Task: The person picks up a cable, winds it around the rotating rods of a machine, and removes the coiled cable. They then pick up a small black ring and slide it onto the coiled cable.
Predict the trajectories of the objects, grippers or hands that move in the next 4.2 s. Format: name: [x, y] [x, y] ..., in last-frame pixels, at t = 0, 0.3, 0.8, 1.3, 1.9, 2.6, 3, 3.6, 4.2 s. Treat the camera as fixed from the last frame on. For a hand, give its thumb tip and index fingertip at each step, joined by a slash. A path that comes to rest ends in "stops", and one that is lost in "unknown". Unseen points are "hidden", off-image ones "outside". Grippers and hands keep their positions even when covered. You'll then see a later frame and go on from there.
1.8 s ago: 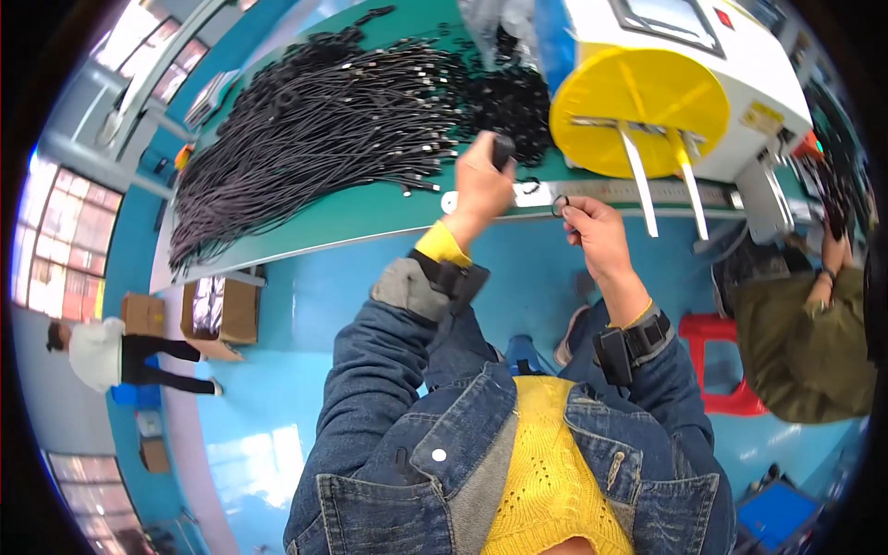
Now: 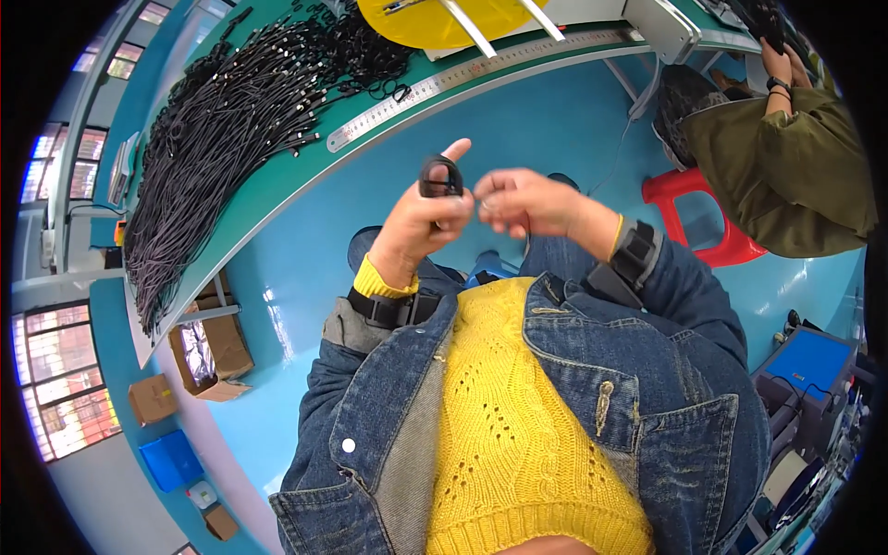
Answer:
black cable: [440, 180] [469, 208] [469, 191] [464, 212] [470, 209] [465, 196] [464, 217] [169, 96] [155, 154]
left hand: [464, 201]/[477, 196] [467, 181]/[506, 200] [473, 202]/[479, 195] [485, 206]/[492, 235] [455, 213]/[498, 208] [480, 212]/[488, 208] [501, 239]/[493, 238] [194, 102]/[206, 101] [221, 178]/[217, 177]
right hand: [483, 228]/[476, 209] [487, 184]/[484, 172] [494, 178]/[496, 170] [478, 211]/[472, 205] [480, 194]/[467, 193] [481, 183]/[474, 175] [479, 212]/[470, 206] [514, 233]/[504, 222] [506, 234]/[497, 223]

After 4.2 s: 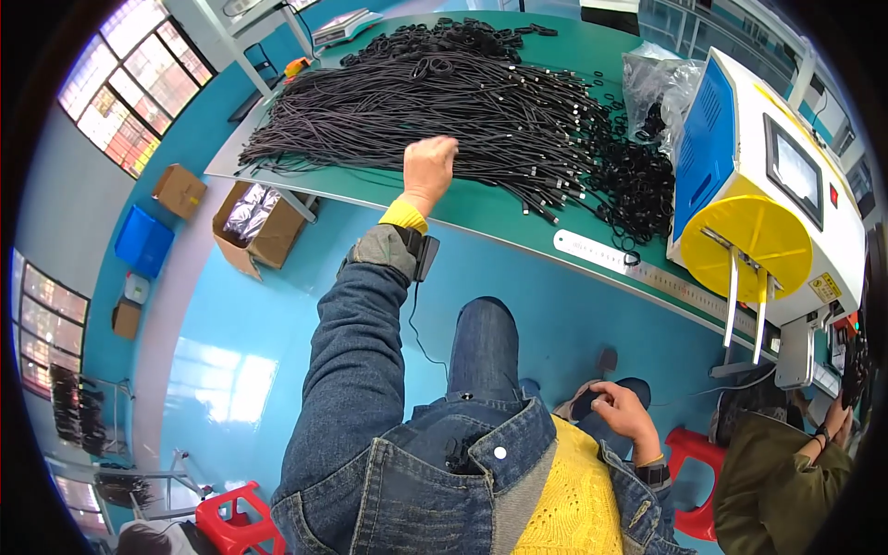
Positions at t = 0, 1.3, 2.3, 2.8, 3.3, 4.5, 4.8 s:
black cable: [427, 166] [747, 267] [738, 273] [745, 297] [752, 310] [730, 384] [638, 384]
left hand: [457, 150]/[454, 145] [735, 267]/[734, 260] [706, 283]/[712, 269] [703, 310]/[723, 293] [739, 319]/[757, 290] [712, 386]/[710, 368] [636, 398]/[628, 380]
right hand: [595, 404]/[594, 391] [750, 298]/[757, 293] [661, 402]/[657, 402] [662, 400]/[657, 401] [731, 333]/[749, 321] [722, 375]/[741, 371] [640, 384]/[649, 371]

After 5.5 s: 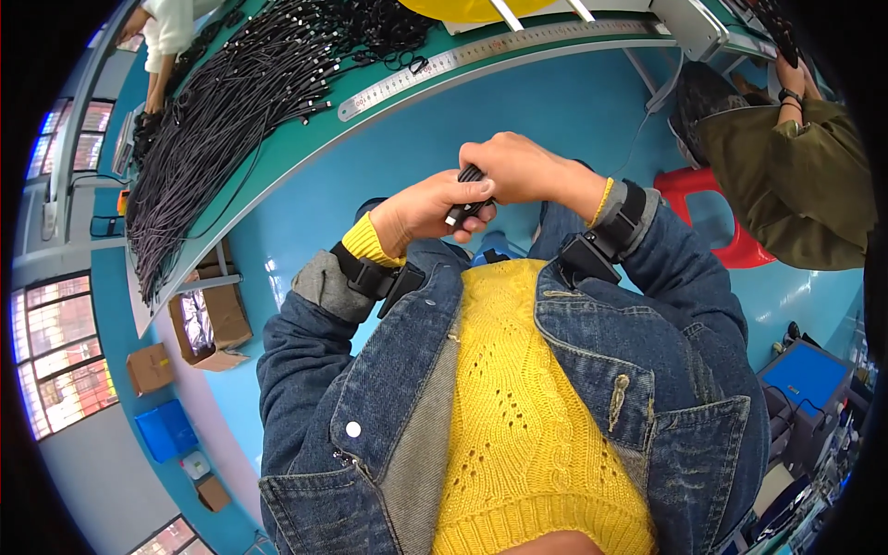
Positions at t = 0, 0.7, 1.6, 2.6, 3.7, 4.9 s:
black cable: [468, 197] [470, 204] [366, 137] [448, 134] [460, 180] [459, 166]
left hand: [488, 171]/[495, 203] [490, 201]/[496, 224] [390, 137]/[393, 137] [479, 146]/[476, 144] [487, 203]/[486, 197] [478, 183]/[464, 182]
right hand: [473, 182]/[477, 170] [476, 192]/[471, 188] [395, 55]/[403, 50] [498, 154]/[477, 144] [438, 155]/[468, 165] [438, 171]/[462, 163]

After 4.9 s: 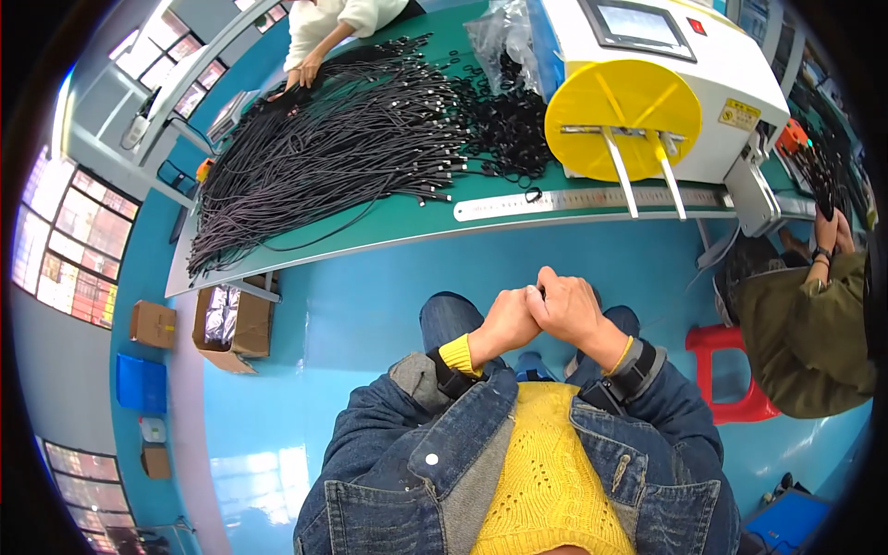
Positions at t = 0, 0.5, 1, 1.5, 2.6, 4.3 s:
black cable: [540, 293] [455, 103] [412, 57] hidden hidden hidden
black cable: [326, 236] [326, 236] [326, 236] [349, 213] [639, 234] [667, 183]
left hand: [548, 311]/[536, 306] [469, 119]/[465, 134] [347, 186]/[336, 176] [346, 227]/[346, 218] [599, 233]/[603, 236] [607, 195]/[610, 172]
right hand: [524, 293]/[543, 292] [560, 310]/[567, 325] [548, 322]/[553, 327] [540, 298]/[545, 278] [696, 247]/[709, 237] [620, 305]/[621, 309]

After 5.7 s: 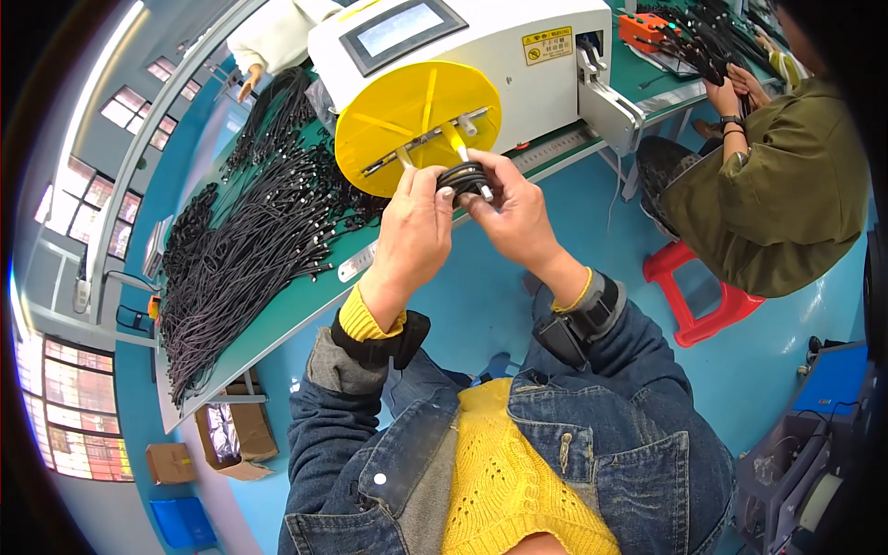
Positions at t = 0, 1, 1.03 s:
black cable: [463, 180] [460, 336] [459, 336]
left hand: [452, 194]/[444, 170] [470, 308]/[483, 322] [471, 311]/[484, 324]
right hand: [453, 204]/[465, 150] [465, 309]/[470, 294] [464, 311]/[470, 295]

